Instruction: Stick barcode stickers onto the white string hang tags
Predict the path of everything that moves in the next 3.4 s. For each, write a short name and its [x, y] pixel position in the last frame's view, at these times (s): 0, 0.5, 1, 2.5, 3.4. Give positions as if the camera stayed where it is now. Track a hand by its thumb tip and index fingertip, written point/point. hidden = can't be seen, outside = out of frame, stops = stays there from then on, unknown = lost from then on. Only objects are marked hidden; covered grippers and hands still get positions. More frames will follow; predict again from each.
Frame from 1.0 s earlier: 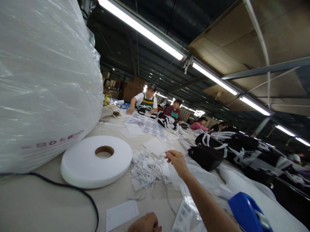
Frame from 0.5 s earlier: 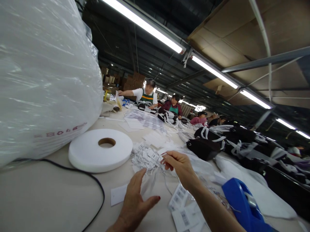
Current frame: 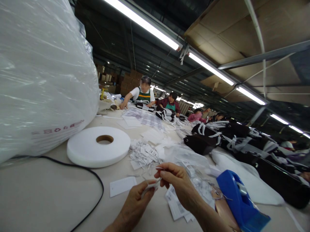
white string hang tag: [152, 187] [162, 199] [159, 210] [160, 220] [157, 225]
left hand: [155, 187]/[159, 186] [159, 207]/[167, 197] [165, 211]/[169, 200] outside/[169, 231] outside/[155, 221]
right hand: [160, 173]/[156, 173] [164, 165]/[154, 181] [160, 174]/[160, 167] [184, 158]/[186, 155] [168, 166]/[169, 169]

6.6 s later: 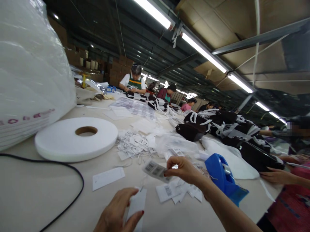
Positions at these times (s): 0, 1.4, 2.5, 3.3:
strip of barcode stickers: [157, 171] [149, 191] outside outside
right hand: [165, 174]/[169, 172] [160, 200]/[158, 196] outside outside

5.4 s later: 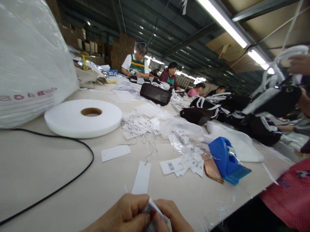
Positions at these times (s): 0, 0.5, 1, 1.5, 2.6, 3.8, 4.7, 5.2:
strip of barcode stickers: [155, 216] [154, 215] [108, 174] [102, 174] stops
single barcode sticker: hidden hidden hidden [153, 215] [148, 200] [141, 186] [146, 175] [142, 176]
left hand: [160, 216]/[151, 230] [160, 219]/outside [122, 163]/[122, 153] [153, 200]/[142, 214] [129, 216]/[147, 195] [136, 181]/[131, 193] [131, 197]/[136, 207] unknown

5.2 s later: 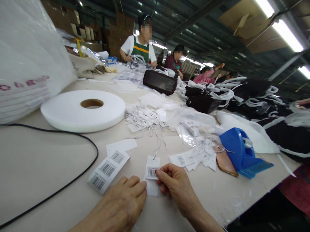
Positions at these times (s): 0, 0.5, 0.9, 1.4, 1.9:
right hand: [157, 169]/[159, 177] [156, 170]/[158, 178] [156, 172]/[158, 179] [156, 173]/[157, 179] [164, 180]/[156, 176]

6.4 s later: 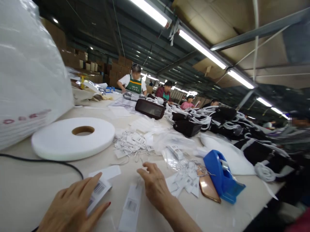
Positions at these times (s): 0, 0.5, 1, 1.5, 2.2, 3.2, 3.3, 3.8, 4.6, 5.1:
white string hang tag: [131, 206] [138, 201] [154, 188] stops
strip of barcode stickers: hidden hidden [98, 194] [102, 196] [86, 176] [91, 176] [92, 177] [74, 187] stops
single barcode sticker: [131, 205] [139, 200] [159, 187] stops
white string hang tag: hidden hidden hidden hidden hidden [149, 141] [147, 140] [118, 164] [67, 220] [101, 214]
right hand: [149, 176]/[139, 174] [160, 175]/[156, 177] [181, 175]/[171, 166] [121, 183]/[113, 200] [143, 156]/[139, 154] [149, 124]/[148, 129] [151, 122]/[152, 125] [135, 128]/[134, 130] [118, 135]/[122, 135] [138, 148]/[139, 146]

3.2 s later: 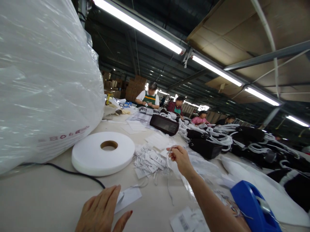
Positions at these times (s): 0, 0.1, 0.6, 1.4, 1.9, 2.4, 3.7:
strip of barcode stickers: [116, 198] [117, 199] [102, 208] stops
white string hang tag: [171, 164] [170, 162] [153, 192] outside outside outside outside
left hand: [128, 210]/[120, 189] [128, 211]/[120, 191] [128, 216]/[129, 191] [125, 216]/[148, 220] outside/[142, 213] outside unknown
right hand: [171, 145]/[170, 149] [174, 143]/[174, 146] [167, 154]/[165, 155] [155, 161]/[157, 161] [164, 172]/[165, 171] [157, 182]/[159, 181] [165, 190]/[165, 187]

